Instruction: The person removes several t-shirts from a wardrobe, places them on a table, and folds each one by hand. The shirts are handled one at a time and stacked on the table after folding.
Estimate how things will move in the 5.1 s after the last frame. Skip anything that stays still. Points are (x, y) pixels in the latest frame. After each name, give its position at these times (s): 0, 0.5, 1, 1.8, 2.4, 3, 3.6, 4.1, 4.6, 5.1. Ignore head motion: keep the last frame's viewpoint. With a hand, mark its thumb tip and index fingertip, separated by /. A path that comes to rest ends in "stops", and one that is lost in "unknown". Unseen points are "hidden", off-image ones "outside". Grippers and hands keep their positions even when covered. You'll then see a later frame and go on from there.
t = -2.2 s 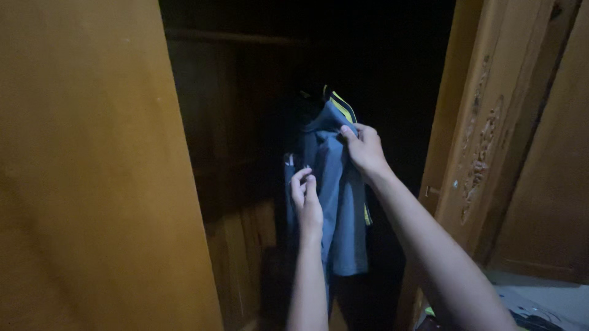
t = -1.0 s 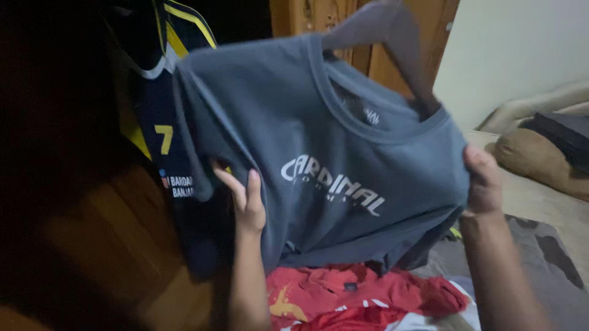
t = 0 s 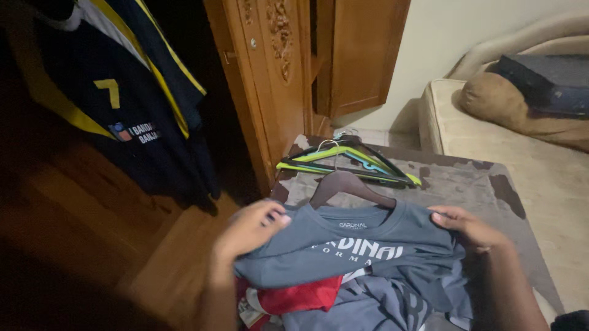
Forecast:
grey-blue Cardinal t-shirt: (352, 246) (352, 254) (351, 245) (347, 245) (343, 248) (340, 254) (348, 249) stops
brown wooden hanger: (343, 182) (368, 195) (379, 181) (383, 175) (386, 174) (340, 171) (340, 175) (288, 138) (345, 138) (356, 141)
left hand: (284, 222)/(279, 216) (315, 220)/(315, 216) (288, 213)/(292, 210) (279, 215)/(280, 208) (276, 218)/(277, 211) (282, 224)/(285, 222) (271, 209)/(274, 208) (204, 185)/(211, 187) (274, 163)/(275, 168) (297, 162)/(298, 154)
right hand: (434, 219)/(419, 217) (375, 224)/(382, 189) (386, 199)/(404, 179) (387, 191)/(404, 170) (330, 206)/(325, 194) (344, 186)/(343, 172) (350, 211)/(357, 177) (383, 198)/(392, 168) (432, 172)/(431, 163) (429, 174)/(429, 170)

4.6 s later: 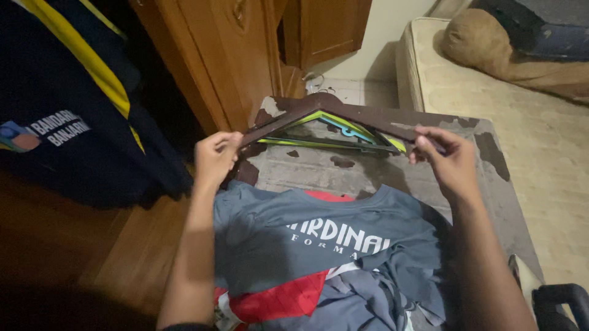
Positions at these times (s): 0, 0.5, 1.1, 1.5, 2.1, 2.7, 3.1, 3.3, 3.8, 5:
grey-blue Cardinal t-shirt: (327, 234) (327, 234) (327, 234) (327, 234) (307, 241) (169, 294) stops
brown wooden hanger: (322, 103) (336, 104) (333, 99) (334, 98) (319, 110) stops
navy and yellow number 7 jersey: (55, 101) (55, 101) (55, 101) (55, 101) (55, 101) (55, 101) (55, 101) (55, 101) (55, 101) outside
left hand: (240, 134)/(242, 139) (268, 129)/(269, 120) (267, 133)/(265, 119) (273, 137)/(264, 112) (256, 204)/(250, 202) (228, 218)/(216, 197) (78, 170)/(69, 156) outside outside outside
right hand: (421, 138)/(419, 127) (415, 138)/(415, 133) (401, 145)/(406, 135) (395, 145)/(407, 128) (321, 228)/(314, 203) (310, 231)/(304, 204) (207, 173)/(199, 120) (124, 134)/(100, 64) outside outside

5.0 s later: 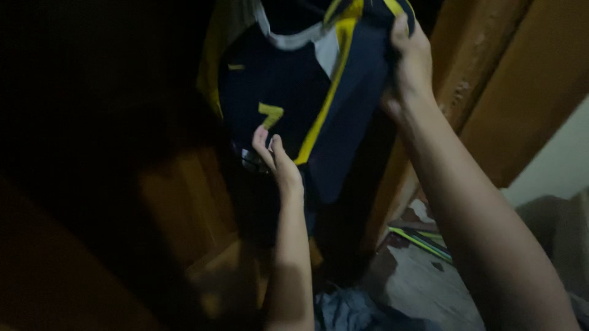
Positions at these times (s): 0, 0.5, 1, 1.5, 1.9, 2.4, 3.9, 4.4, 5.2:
navy and yellow number 7 jersey: (299, 106) (465, 185) outside outside outside outside outside stops
black plastic hanger: hidden outside outside (554, 279) (572, 301) outside (494, 266) (501, 230) (488, 229)
left hand: (275, 135)/(259, 123) (392, 202)/(378, 180) (467, 243)/(483, 233) (448, 248)/(454, 249) (476, 281)/(474, 282) (446, 269)/(445, 275) (416, 236)/(420, 240) (449, 234)/(443, 204) (438, 234)/(437, 198)
right hand: (401, 16)/(385, 8) outside outside outside outside outside outside (584, 295)/outside (556, 287)/(586, 254)

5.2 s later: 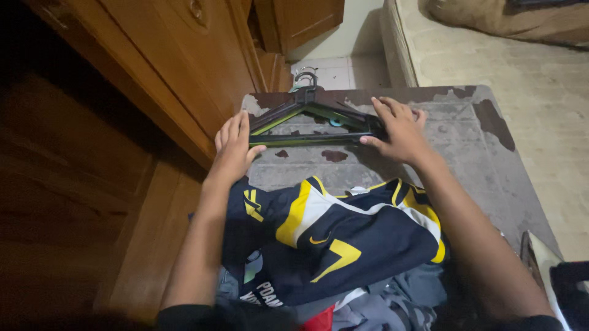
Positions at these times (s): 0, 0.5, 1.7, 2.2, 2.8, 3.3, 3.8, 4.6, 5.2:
grey-blue Cardinal t-shirt: (235, 299) (235, 299) (242, 294) (297, 234) (503, 64) outside outside (571, 221) (571, 221)
navy and yellow number 7 jersey: (336, 244) (336, 244) (328, 232) (367, 181) (577, 46) outside outside outside outside
bundle of red and grey clothes: (359, 308) (359, 308) (347, 326) (365, 285) (515, 197) outside outside outside outside
black and white patterned shirt: (500, 259) (500, 259) (500, 259) outside (459, 327) outside outside outside outside
left hand: (264, 149)/(245, 112) (238, 197)/(204, 166) outside/(301, 285) (355, 300)/(343, 257) (423, 205)/(421, 181) outside outside (582, 224)/(578, 215) (587, 228)/(585, 222)
right hand: (363, 144)/(374, 101) (400, 165)/(411, 135) (375, 274)/(363, 231) (403, 257)/(404, 224) (515, 225)/(518, 193) outside outside outside outside

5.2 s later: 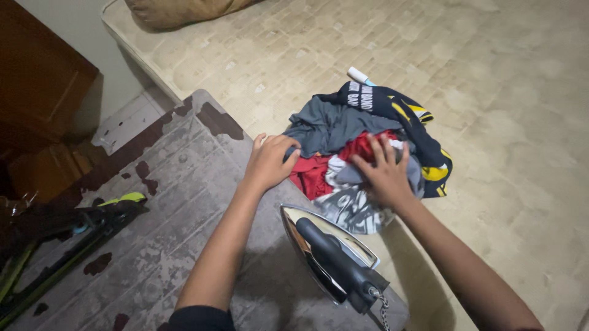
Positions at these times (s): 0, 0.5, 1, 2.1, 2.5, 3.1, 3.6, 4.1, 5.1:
black and white patterned shirt: (350, 210) (351, 202) (338, 137) (165, 297) outside outside outside outside outside
left hand: (297, 152)/(296, 147) (271, 179)/(272, 169) (236, 196)/(234, 183) outside/(77, 330) outside outside outside outside outside
right hand: (366, 185)/(356, 162) (375, 191)/(372, 180) (380, 58)/(390, 37) (197, 242)/(192, 212) outside/(186, 308) (157, 284)/(166, 276) (160, 300)/(159, 265) (143, 311)/(121, 301) (174, 272)/(173, 250)

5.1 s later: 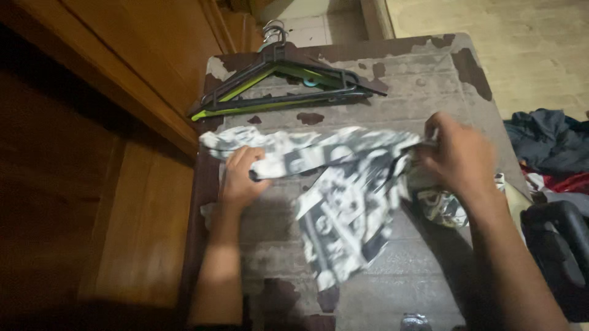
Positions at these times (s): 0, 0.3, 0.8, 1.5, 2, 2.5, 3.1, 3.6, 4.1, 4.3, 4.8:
black and white patterned shirt: (345, 188) (339, 189) (337, 188) (327, 186) (315, 168) (313, 184) (306, 192) (318, 198) (294, 200) (296, 197) (329, 197)
left hand: (269, 174)/(261, 158) (274, 171)/(268, 167) (261, 154)/(256, 150) (289, 190)/(280, 157) (197, 143)/(206, 141) (172, 208)/(180, 205) (292, 174)/(276, 131) (282, 180)/(277, 165) (374, 204)/(341, 168) (369, 208)/(348, 177) (294, 188)/(291, 195)
right hand: (417, 153)/(428, 136) (381, 177)/(382, 151) (359, 188)/(355, 165) (406, 169)/(404, 146) (366, 189)/(373, 142) (452, 179)/(446, 148) (353, 180)/(363, 153) (373, 157)/(377, 129) (386, 168)/(375, 121) (396, 153)/(385, 126) (434, 130)/(434, 136)

